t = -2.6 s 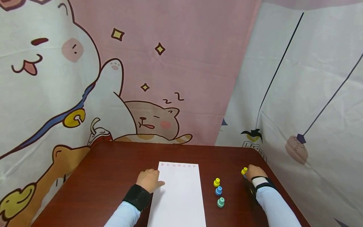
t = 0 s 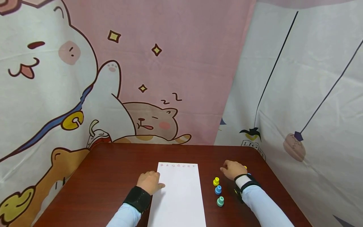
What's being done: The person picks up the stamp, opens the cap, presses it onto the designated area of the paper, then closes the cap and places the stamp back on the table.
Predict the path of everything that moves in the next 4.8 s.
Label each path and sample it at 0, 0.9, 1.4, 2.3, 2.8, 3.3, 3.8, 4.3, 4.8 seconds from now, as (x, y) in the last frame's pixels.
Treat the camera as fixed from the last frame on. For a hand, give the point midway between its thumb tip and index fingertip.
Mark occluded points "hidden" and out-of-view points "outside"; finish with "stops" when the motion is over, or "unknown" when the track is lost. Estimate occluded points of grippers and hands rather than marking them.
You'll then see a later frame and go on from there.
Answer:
yellow stamp: (216, 182) (216, 182) (215, 183) (205, 172) (196, 171) (186, 175) (180, 177) (180, 177) (185, 172)
left hand: (162, 184) (162, 185) (163, 185) (166, 183) (171, 180) (179, 179) (180, 183) (179, 184) (176, 182)
right hand: (226, 169) (217, 181) (217, 182) (208, 172) (198, 171) (187, 175) (181, 178) (180, 178) (186, 173)

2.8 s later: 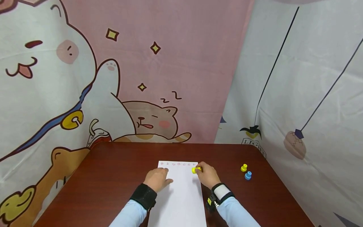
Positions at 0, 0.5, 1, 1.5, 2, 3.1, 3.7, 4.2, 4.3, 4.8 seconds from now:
yellow stamp: (196, 170) (186, 174) (180, 176) (180, 175) (185, 171) (195, 165) (194, 169) stops
left hand: (171, 178) (179, 178) (180, 182) (179, 182) (177, 181) (173, 182) stops
right hand: (198, 170) (187, 173) (181, 177) (180, 176) (186, 171) (197, 165) stops

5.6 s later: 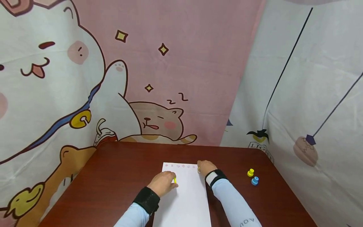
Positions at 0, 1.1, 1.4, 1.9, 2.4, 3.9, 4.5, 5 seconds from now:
yellow stamp: (199, 171) (197, 166) (192, 172) (185, 177) (182, 178) (219, 168) (245, 184) hidden
left hand: (177, 184) (178, 183) (180, 183) (182, 183) (182, 184) (169, 186) stops
right hand: (202, 169) (199, 166) (194, 172) (186, 177) (183, 178) (221, 168) (248, 182) unknown

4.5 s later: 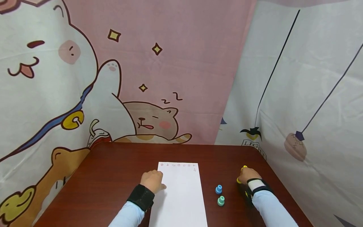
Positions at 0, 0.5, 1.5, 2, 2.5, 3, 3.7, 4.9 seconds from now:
yellow stamp: (239, 180) hidden hidden (255, 187) stops
blue stamp: (218, 190) (218, 190) (218, 190) (218, 190) (218, 190) (218, 190) (218, 193) (202, 177)

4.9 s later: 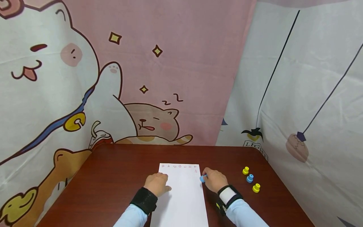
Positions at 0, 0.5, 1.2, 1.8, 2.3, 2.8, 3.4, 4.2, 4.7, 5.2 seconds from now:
blue stamp: (203, 178) (196, 177) (184, 178) (182, 178) (181, 178) (181, 174) (192, 161) (198, 168) (196, 175) hidden
left hand: (169, 187) (174, 185) (182, 182) (181, 184) (181, 183) (178, 181) (176, 183) stops
right hand: (205, 177) (198, 177) (186, 178) (183, 179) (183, 178) (184, 174) (194, 161) (199, 170) stops

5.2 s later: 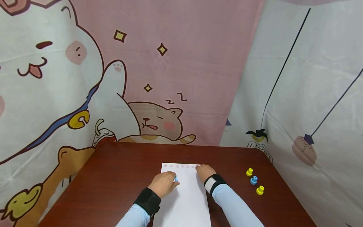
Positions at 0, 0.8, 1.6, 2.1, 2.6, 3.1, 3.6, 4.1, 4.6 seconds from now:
blue stamp: hidden hidden hidden (200, 164) (197, 166) (187, 172) (182, 175) stops
right hand: (203, 172) (203, 173) (201, 171) (202, 165) (199, 166) (189, 173) (184, 176) stops

